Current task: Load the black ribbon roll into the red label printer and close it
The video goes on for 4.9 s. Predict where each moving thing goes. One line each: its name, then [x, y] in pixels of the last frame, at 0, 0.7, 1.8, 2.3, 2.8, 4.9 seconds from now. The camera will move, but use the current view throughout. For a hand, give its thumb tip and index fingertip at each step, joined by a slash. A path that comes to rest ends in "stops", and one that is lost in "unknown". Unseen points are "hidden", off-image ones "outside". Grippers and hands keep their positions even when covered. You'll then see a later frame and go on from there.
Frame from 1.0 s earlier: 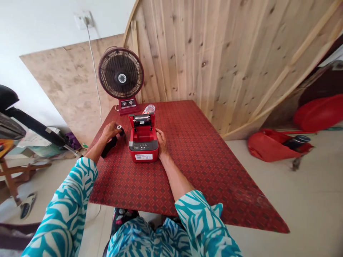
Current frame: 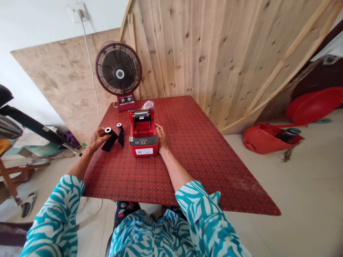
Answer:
black ribbon roll: [110, 133] [145, 131] [146, 137] [144, 138] [141, 140] [142, 131]
left hand: [114, 136]/[107, 132] [142, 135]/[143, 129] [141, 142]/[142, 143] [140, 148]/[143, 147] [141, 152]/[144, 148] [133, 142]/[135, 129]

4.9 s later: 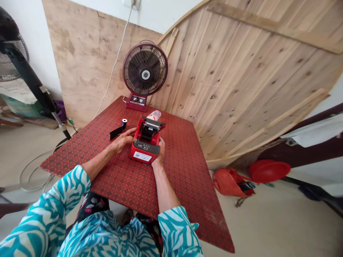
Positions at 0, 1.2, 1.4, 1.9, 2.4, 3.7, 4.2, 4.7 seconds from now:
black ribbon roll: [124, 124] [124, 124] [124, 124] [124, 124] [124, 124] [136, 125] [145, 135] [131, 120]
black ribbon roll: [146, 134] [145, 135] [147, 135] [118, 114] [114, 121] hidden [115, 120] [115, 120]
left hand: [134, 141]/[139, 129] [145, 137]/[149, 135] [146, 137]/[150, 134] [118, 118]/[118, 113] [114, 122]/[114, 119] [132, 122]/[131, 120] [140, 136]/[144, 129] [129, 122]/[129, 115]

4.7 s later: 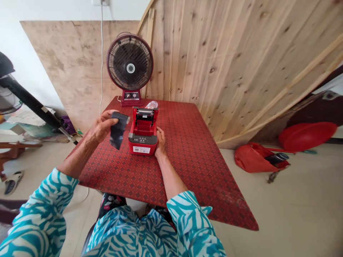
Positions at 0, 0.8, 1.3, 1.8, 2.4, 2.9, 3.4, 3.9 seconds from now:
black ribbon roll: [121, 119] [145, 132] [145, 131] [146, 127] [147, 134] [147, 135] [145, 135] [142, 137]
left hand: [118, 121]/[118, 114] [149, 130]/[147, 131] [146, 130]/[150, 129] [146, 119]/[148, 116] [140, 142]/[143, 135] [141, 141]/[140, 142] [136, 147]/[140, 148] [137, 148]/[140, 149]
right hand: [158, 131]/[156, 128] [157, 129]/[154, 126] [157, 129]/[154, 125] [156, 130]/[154, 126] [157, 130]/[154, 127] [157, 131]/[155, 127] [157, 132]/[155, 128] [161, 111]/[155, 115]

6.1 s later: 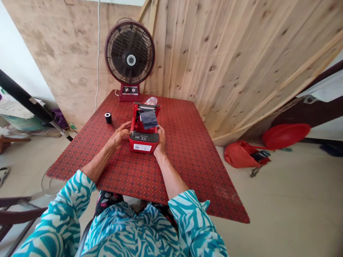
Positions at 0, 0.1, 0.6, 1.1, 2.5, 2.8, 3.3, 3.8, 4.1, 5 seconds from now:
black ribbon roll: [147, 121] [147, 121] [151, 124] [151, 128] [124, 115] stops
black ribbon roll: [108, 118] [108, 118] [108, 118] [108, 118] [108, 118] [108, 118] [108, 119] [140, 121] [147, 124] [148, 130]
left hand: [131, 133]/[134, 122] [131, 133]/[134, 122] [140, 123]/[142, 121] [143, 131]/[146, 128] [123, 116]/[121, 111] [110, 103]/[108, 100] [111, 120]/[108, 116] [138, 125]/[138, 116] [143, 126]/[147, 123] [144, 130]/[145, 131]

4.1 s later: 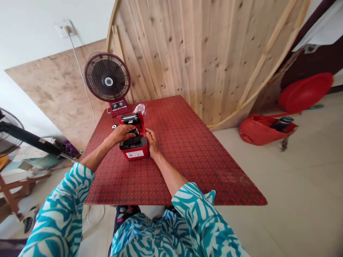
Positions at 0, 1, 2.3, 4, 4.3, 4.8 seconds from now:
black ribbon roll: [134, 133] [134, 139] [130, 140] hidden [133, 139] [133, 139]
left hand: [134, 135]/[137, 132] [133, 140]/[136, 139] [131, 153]/[137, 150] [124, 145]/[126, 135] [124, 146]/[126, 135] [122, 135]/[123, 131]
right hand: [147, 133]/[144, 130] [147, 133]/[145, 130] [145, 116]/[141, 122] [149, 135]/[148, 132] stops

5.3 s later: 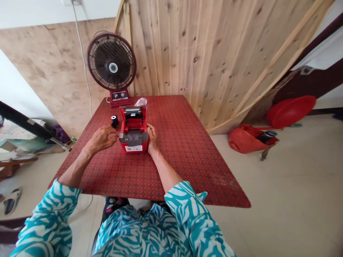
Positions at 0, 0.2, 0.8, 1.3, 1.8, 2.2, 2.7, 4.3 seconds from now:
black ribbon roll: [114, 121] [114, 121] [114, 121] [114, 121] [114, 121] [114, 122] [106, 117] [135, 134]
black ribbon roll: [134, 133] [134, 133] [134, 129] [111, 119] [98, 126] [98, 130] stops
left hand: [114, 139]/[118, 140] [122, 135]/[124, 134] [135, 133]/[137, 132] [111, 121]/[112, 115] [105, 126]/[102, 123] [111, 123]/[113, 121] [108, 117]/[108, 114] [134, 132]/[135, 134]

